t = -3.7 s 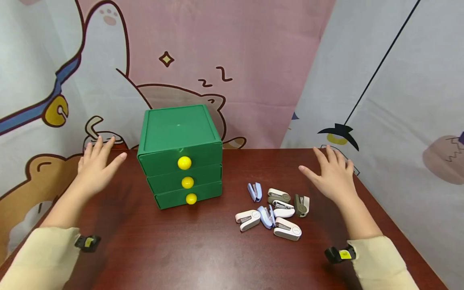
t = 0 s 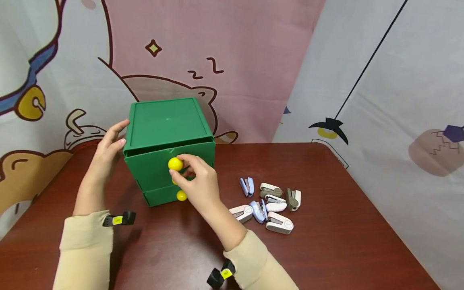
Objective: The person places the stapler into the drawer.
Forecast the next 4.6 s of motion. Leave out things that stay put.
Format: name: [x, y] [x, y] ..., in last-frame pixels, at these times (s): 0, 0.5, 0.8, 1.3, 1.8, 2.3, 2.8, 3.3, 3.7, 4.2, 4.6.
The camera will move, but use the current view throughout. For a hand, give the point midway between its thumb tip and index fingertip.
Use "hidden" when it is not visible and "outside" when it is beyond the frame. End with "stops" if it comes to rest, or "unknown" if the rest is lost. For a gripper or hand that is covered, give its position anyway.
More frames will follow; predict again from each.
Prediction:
green drawer with yellow knob: [171, 159] [173, 168] [174, 174] [176, 182] stops
right hand: [178, 165] [180, 178] [181, 186] [184, 197] [198, 189] [247, 159] [251, 164] [252, 176] [253, 184] stops

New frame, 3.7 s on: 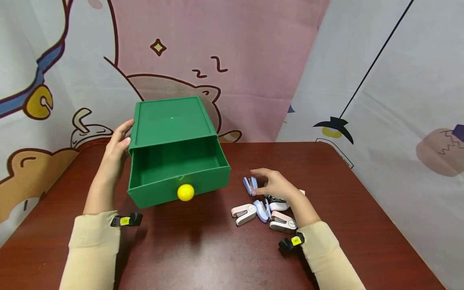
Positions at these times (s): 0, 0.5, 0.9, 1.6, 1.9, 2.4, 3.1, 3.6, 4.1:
light blue mini stapler: [250, 185] [251, 185] [251, 182] [250, 168] [248, 162] [243, 153] [224, 146] [209, 149] [205, 154]
right hand: [257, 183] [256, 186] [256, 182] [253, 167] [253, 162] [247, 152] [227, 146] [214, 148] [210, 154]

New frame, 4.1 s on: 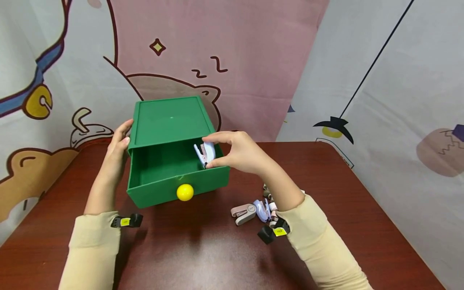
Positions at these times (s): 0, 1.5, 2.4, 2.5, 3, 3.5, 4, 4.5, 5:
light blue mini stapler: [205, 154] [211, 162] stops
pale pink mini stapler: [244, 213] [244, 213] [244, 213] [244, 213] [244, 213] [245, 209] [249, 201] [253, 193] [252, 176]
right hand: [210, 154] [244, 172] [247, 210] [247, 211] [247, 214] [248, 211] [252, 202] [257, 195] [255, 179]

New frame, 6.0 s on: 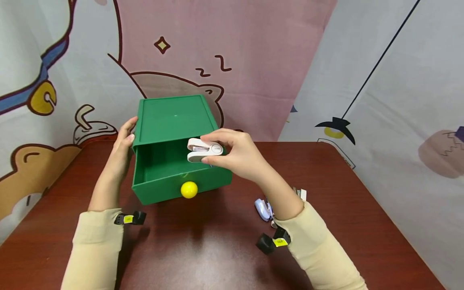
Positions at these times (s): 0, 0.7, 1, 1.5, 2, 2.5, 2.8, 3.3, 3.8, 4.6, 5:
pale pink mini stapler: [205, 150] [196, 155] [194, 164] stops
right hand: [207, 151] [198, 155] [198, 153] [209, 141] [234, 149] [258, 159] [270, 165] [289, 173] [298, 185] [301, 196] [300, 197]

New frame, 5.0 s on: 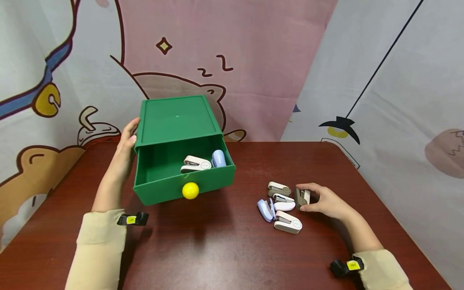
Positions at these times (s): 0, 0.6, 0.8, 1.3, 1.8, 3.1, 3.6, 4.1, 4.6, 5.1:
gray and white mini stapler: [303, 198] [305, 190] [306, 186] [303, 180] [283, 174] [235, 151] [203, 151] [183, 150] [175, 155] [167, 162]
right hand: [303, 198] [305, 190] [306, 185] [302, 178] [284, 174] [236, 151] [203, 151] [182, 150] [174, 156] [168, 165]

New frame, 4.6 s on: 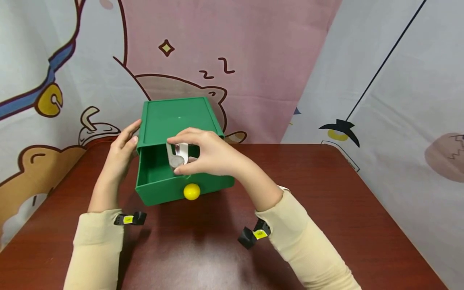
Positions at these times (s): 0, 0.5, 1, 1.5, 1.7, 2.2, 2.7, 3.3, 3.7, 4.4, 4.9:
green drawer with yellow knob: [186, 180] [186, 180] [186, 180] [186, 180] [186, 180] [186, 180] [186, 180] [186, 180] [184, 176] [182, 154] [182, 152]
gray and white mini stapler: [178, 155] [169, 163] [167, 171] [167, 171] [167, 171] [167, 171] [167, 171] [167, 171] [167, 171] hidden hidden
right hand: [175, 156] [170, 166] [169, 169] [172, 158] [178, 155] [198, 174] [202, 193] [195, 197] [192, 190] [189, 160] [188, 157]

